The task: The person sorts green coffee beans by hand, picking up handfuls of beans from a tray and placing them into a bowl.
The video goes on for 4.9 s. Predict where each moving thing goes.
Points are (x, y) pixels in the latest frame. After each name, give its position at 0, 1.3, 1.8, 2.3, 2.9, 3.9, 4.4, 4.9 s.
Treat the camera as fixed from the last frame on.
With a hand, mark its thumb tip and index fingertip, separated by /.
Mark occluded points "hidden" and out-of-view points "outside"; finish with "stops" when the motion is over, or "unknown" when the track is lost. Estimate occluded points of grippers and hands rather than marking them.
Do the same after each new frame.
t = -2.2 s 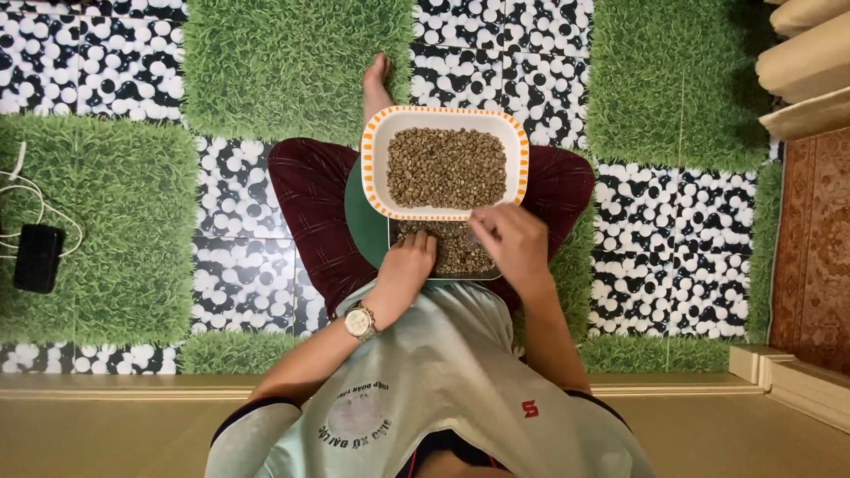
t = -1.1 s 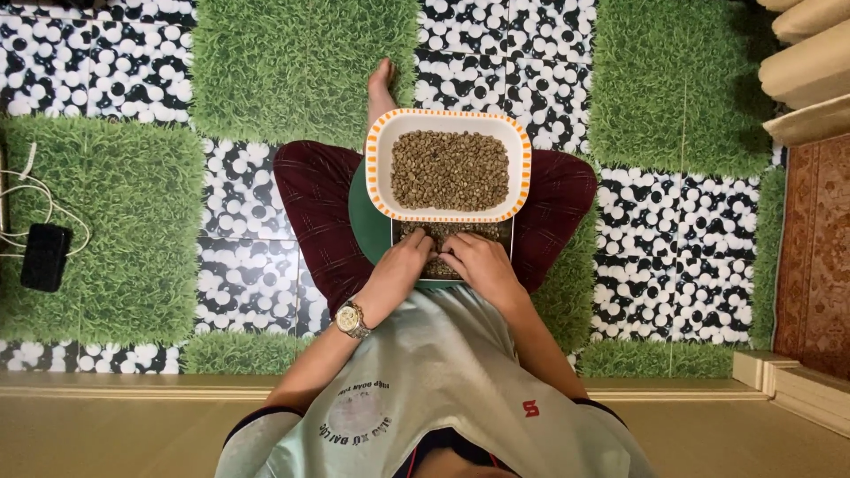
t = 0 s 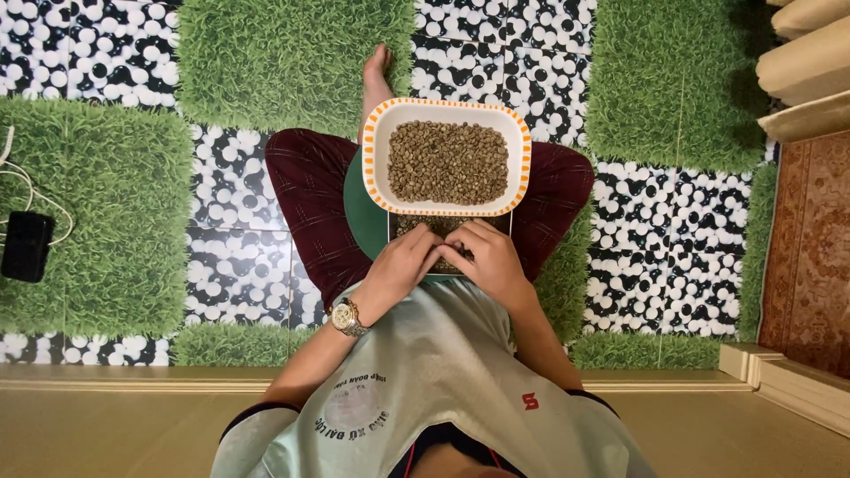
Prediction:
left hand: (439, 246)/(437, 246) (421, 251)/(434, 221) (424, 250)/(443, 234) (424, 246)/(439, 238) (440, 245)/(438, 244) (422, 239)/(433, 232) (433, 239)/(433, 236) (421, 156)/(414, 152)
right hand: (439, 244)/(450, 244) (454, 248)/(458, 220) (451, 242)/(448, 229) (450, 247)/(453, 245) (453, 249)/(454, 242) (448, 237)/(446, 231) (472, 214)/(474, 209) (449, 252)/(451, 239)

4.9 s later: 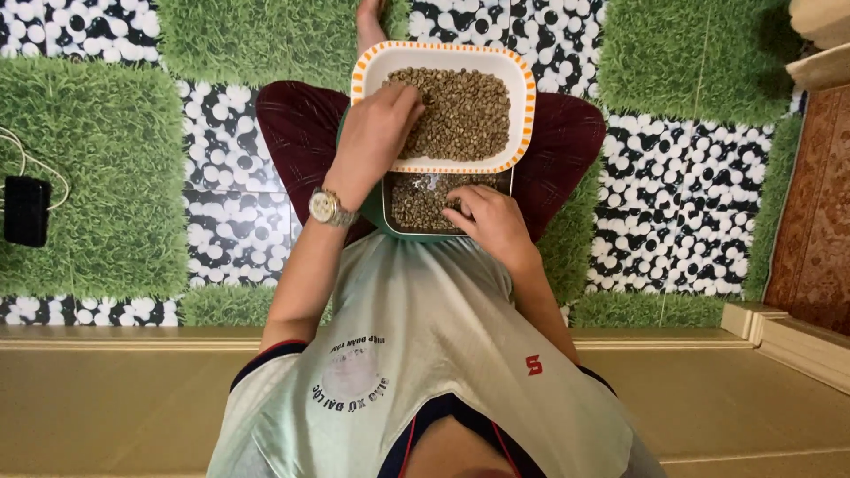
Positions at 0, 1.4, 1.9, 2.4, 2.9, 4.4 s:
left hand: (417, 106)/(410, 101) (423, 208)/(424, 205) (414, 211)/(424, 203) (421, 213)/(435, 196) (435, 211)/(434, 206) (438, 196)/(429, 157)
right hand: (450, 212)/(452, 198) (460, 212)/(467, 188) (449, 215)/(462, 182) (445, 212)/(443, 210) (444, 213)/(441, 209) (443, 199)/(469, 160)

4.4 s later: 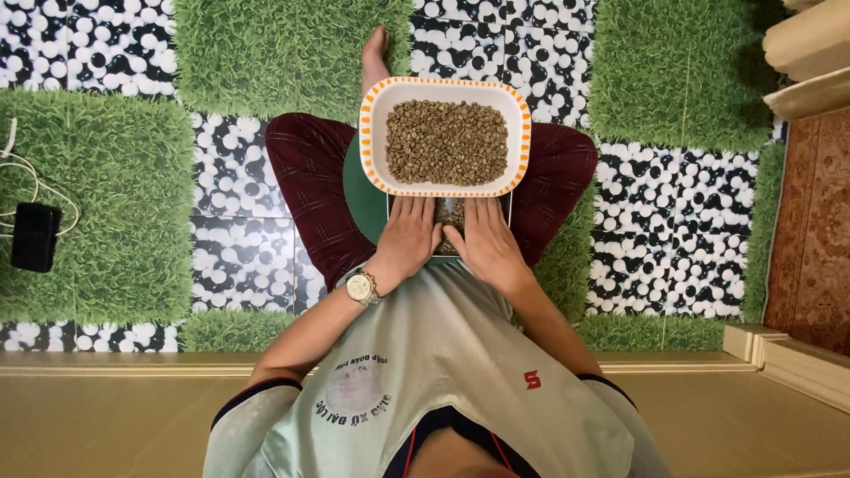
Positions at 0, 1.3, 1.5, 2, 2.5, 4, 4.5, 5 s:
left hand: (439, 224)/(431, 187) (428, 235)/(442, 226) (430, 234)/(440, 228) (448, 232)/(434, 233) (447, 232)/(451, 228) (398, 144)/(430, 114) (439, 229)/(431, 223) (426, 224)/(441, 212)
right hand: (444, 227)/(468, 190) (453, 235)/(451, 230) (451, 236)/(454, 236) (453, 234)/(453, 234) (454, 233)/(451, 230) (526, 145)/(476, 123) (471, 222)/(460, 215) (446, 225)/(450, 219)

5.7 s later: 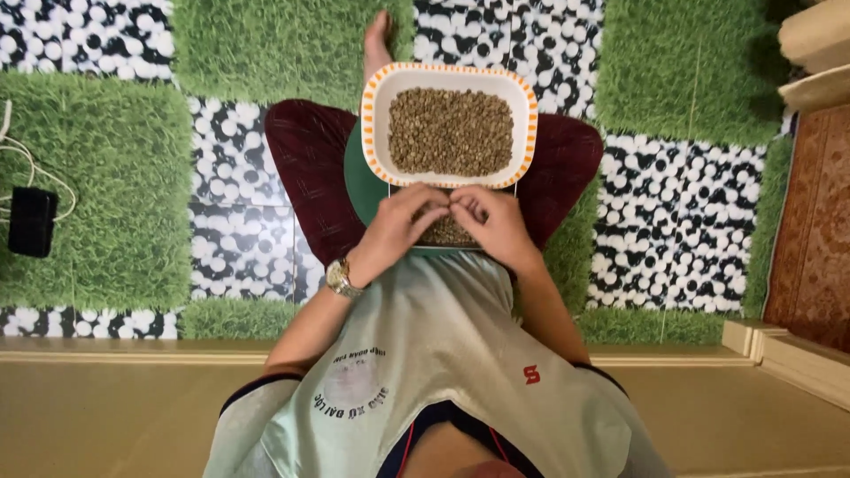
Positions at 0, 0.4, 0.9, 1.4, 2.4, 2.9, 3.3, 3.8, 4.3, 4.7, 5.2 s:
handful of green coffee beans: (449, 199) (453, 165) hidden hidden hidden hidden hidden hidden hidden hidden hidden
left hand: (445, 214)/(447, 207) (444, 172)/(446, 159) (407, 154)/(417, 139) (419, 209)/(421, 203) (420, 215)/(428, 204) (432, 203)/(425, 203) (434, 149)/(427, 147) (425, 153)/(418, 154) (428, 216)/(423, 204) (432, 214)/(432, 200) (430, 212)/(432, 209)
right hand: (458, 206)/(453, 197) (471, 166)/(465, 156) (484, 175)/(483, 164) (442, 217)/(445, 203) (440, 216)/(442, 211) (458, 202)/(457, 194) (475, 171)/(482, 163) (443, 213)/(446, 203) (446, 213)/(448, 208) (477, 181)/(478, 175) (456, 218)/(456, 209)

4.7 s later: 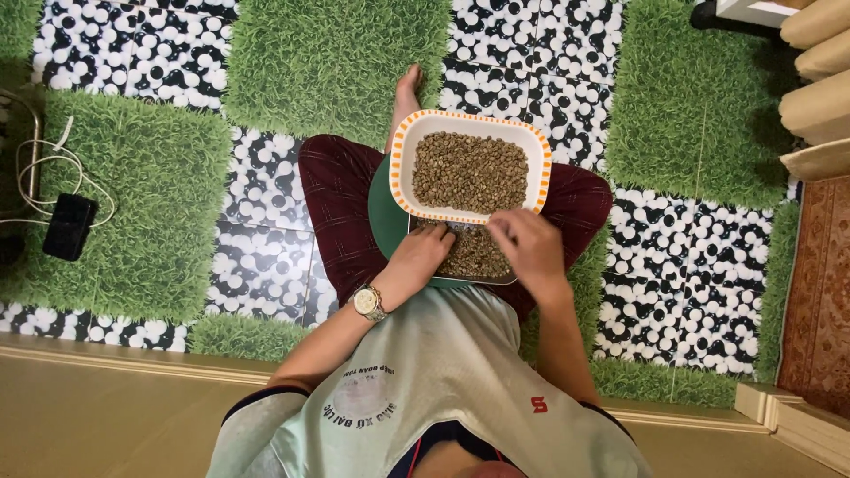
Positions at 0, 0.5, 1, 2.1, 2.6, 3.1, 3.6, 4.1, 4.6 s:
left hand: (446, 252)/(446, 239) (446, 249)/(447, 246) (456, 257)/(444, 256) (452, 196)/(441, 192) (433, 258)/(432, 254) (433, 251)/(442, 247) (433, 257)/(440, 249) (443, 261)/(440, 251) (445, 262)/(438, 254)
right hand: (491, 224)/(492, 218) (469, 256)/(470, 248) (458, 260)/(461, 253) (458, 263)/(458, 255) (462, 264)/(462, 258) (497, 218)/(499, 214) (455, 267)/(455, 252) (451, 264)/(452, 257) (477, 245)/(473, 241)

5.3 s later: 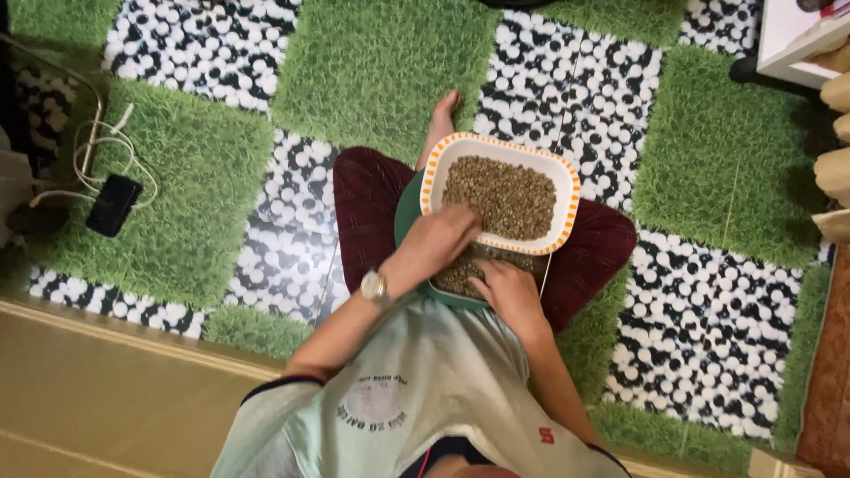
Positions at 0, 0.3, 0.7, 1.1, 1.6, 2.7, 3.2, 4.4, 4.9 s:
left hand: (475, 230)/(467, 229) (461, 267)/(461, 267) (452, 269)/(464, 263) (449, 270)/(464, 261) (474, 241)/(470, 244) (462, 264)/(462, 261) (459, 263)/(468, 260) (469, 249)/(470, 250) (468, 199)/(477, 194)
right hand: (476, 278)/(478, 264) (476, 278)/(479, 266) (474, 277)/(476, 267) (482, 277)/(482, 268) (525, 243)/(532, 235) (479, 278)/(478, 268) (519, 231)/(524, 230) (467, 274)/(472, 276) (474, 272)/(474, 270)

